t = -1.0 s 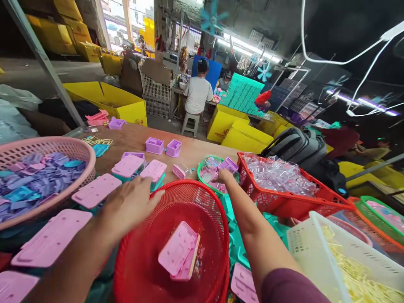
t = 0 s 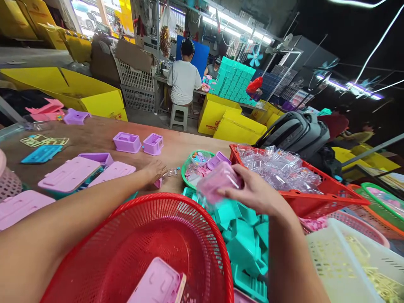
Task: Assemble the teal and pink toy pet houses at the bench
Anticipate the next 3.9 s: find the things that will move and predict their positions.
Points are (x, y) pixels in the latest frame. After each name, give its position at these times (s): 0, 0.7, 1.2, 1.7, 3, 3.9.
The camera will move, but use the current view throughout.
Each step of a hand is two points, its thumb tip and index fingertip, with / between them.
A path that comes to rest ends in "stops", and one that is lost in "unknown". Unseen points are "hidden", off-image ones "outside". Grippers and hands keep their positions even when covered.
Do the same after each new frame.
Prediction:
clear toy case with pink lid: (218, 182) (170, 241) stops
clear toy case with pink lid: (159, 179) (166, 186) (147, 288) (142, 289) (122, 278) (122, 278)
left hand: (158, 179)/(168, 173) (168, 189)/(175, 173) (149, 264)/(167, 257) (139, 261)/(131, 273) outside outside
right hand: (214, 192)/(222, 181) (212, 182)/(223, 169) (223, 171)/(225, 171) (223, 171)/(220, 177) unknown

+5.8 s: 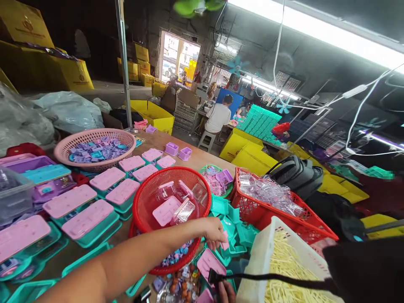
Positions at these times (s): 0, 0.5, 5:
red mesh basket: (172, 200) (172, 200) outside
small pink plastic piece: (225, 242) (214, 214) hidden
left hand: (227, 246)/(218, 246) (218, 213)/(213, 218) outside

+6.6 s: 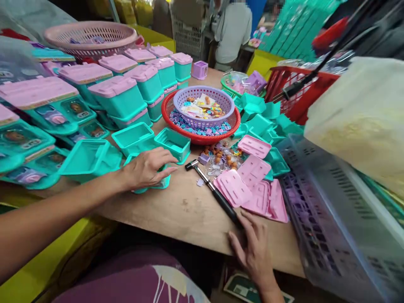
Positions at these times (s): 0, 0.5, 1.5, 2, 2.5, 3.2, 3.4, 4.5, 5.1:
teal house body with yellow parts inside: (150, 173) (112, 194) (116, 177) (116, 177) (116, 177) (138, 177) (135, 181) (119, 181) (107, 185)
pink roof lid: (232, 187) (232, 187) (232, 187) (232, 187) (232, 187) (221, 187) (218, 183) (175, 181) (165, 180)
left hand: (174, 169)/(179, 163) (176, 172)/(175, 170) (177, 122)/(181, 124) (280, 236)/(275, 236) (205, 241)/(207, 239) (154, 189)/(161, 162) (161, 193)/(165, 162) (153, 203)/(148, 157) (153, 204)/(147, 158)
right hand: (230, 234)/(234, 215) (224, 228)/(225, 215) (226, 164)/(222, 161) unknown

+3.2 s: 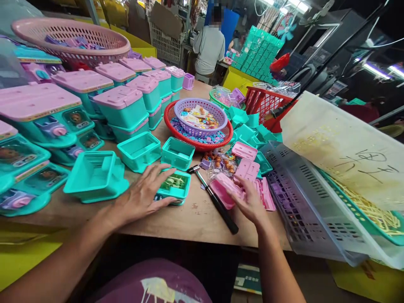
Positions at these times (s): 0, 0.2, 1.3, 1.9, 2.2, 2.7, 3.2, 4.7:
teal house body with yellow parts inside: (172, 186) (174, 190) (162, 191) (151, 197) (158, 197) (156, 195) (156, 202) (77, 163)
pink roof lid: (227, 189) (223, 185) (192, 187) (182, 188) (172, 187) (168, 186) (165, 187) (92, 139)
left hand: (174, 198)/(177, 171) (181, 200)/(182, 171) (175, 211)/(166, 168) (173, 212)/(165, 169) (176, 212)/(159, 166) (160, 183)/(168, 169) (161, 178)/(169, 168) (53, 188)/(29, 164)
right hand: (228, 192)/(232, 176) (219, 188)/(225, 173) (188, 216)/(190, 188) (186, 200)/(191, 187) (170, 204)/(174, 177) (169, 197)/(163, 176) (170, 188)/(169, 165) (56, 155)/(116, 118)

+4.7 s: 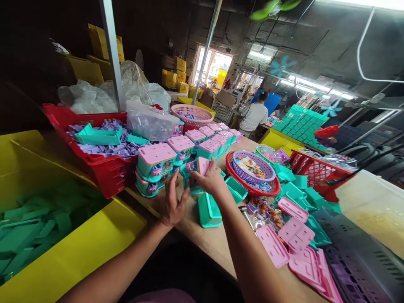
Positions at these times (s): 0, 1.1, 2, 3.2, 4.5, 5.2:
teal house body with yellow parts inside: (199, 177) (194, 185) (195, 178) (192, 174) stops
pink roof lid: (203, 166) (195, 176) (194, 171) (193, 168) stops
left hand: (186, 186)/(180, 171) (191, 190)/(186, 177) (191, 184)/(182, 165) (192, 184)/(185, 166) (213, 153)/(210, 143) (225, 159)/(220, 146)
right hand: (192, 170)/(214, 158) (204, 174)/(206, 182) (196, 179)/(199, 186) (228, 231)/(240, 214) (227, 232)/(230, 220) (244, 242)/(246, 232)

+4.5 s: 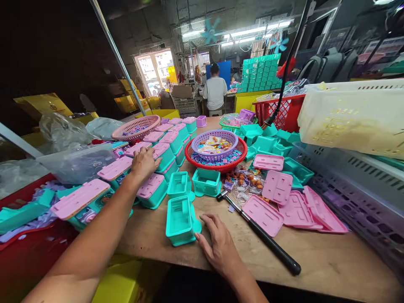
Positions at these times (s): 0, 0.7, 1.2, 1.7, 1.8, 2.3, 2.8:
empty teal house body: (182, 220) (182, 220) (183, 221) (192, 211) (191, 211) (152, 226) (151, 226)
empty teal house body: (180, 184) (180, 184) (180, 184) (180, 184) (178, 178) (179, 203) hidden
left hand: (161, 158)/(154, 150) (166, 160)/(156, 149) (177, 217)/(176, 202) (191, 196)/(185, 182) (182, 198)/(188, 189) (162, 214)/(169, 220) unknown
right hand: (199, 234)/(199, 218) (220, 233)/(219, 221) (188, 248)/(187, 230) (206, 189)/(207, 178) (209, 189)/(207, 182) (216, 189)/(209, 184) (231, 211)/(232, 196)

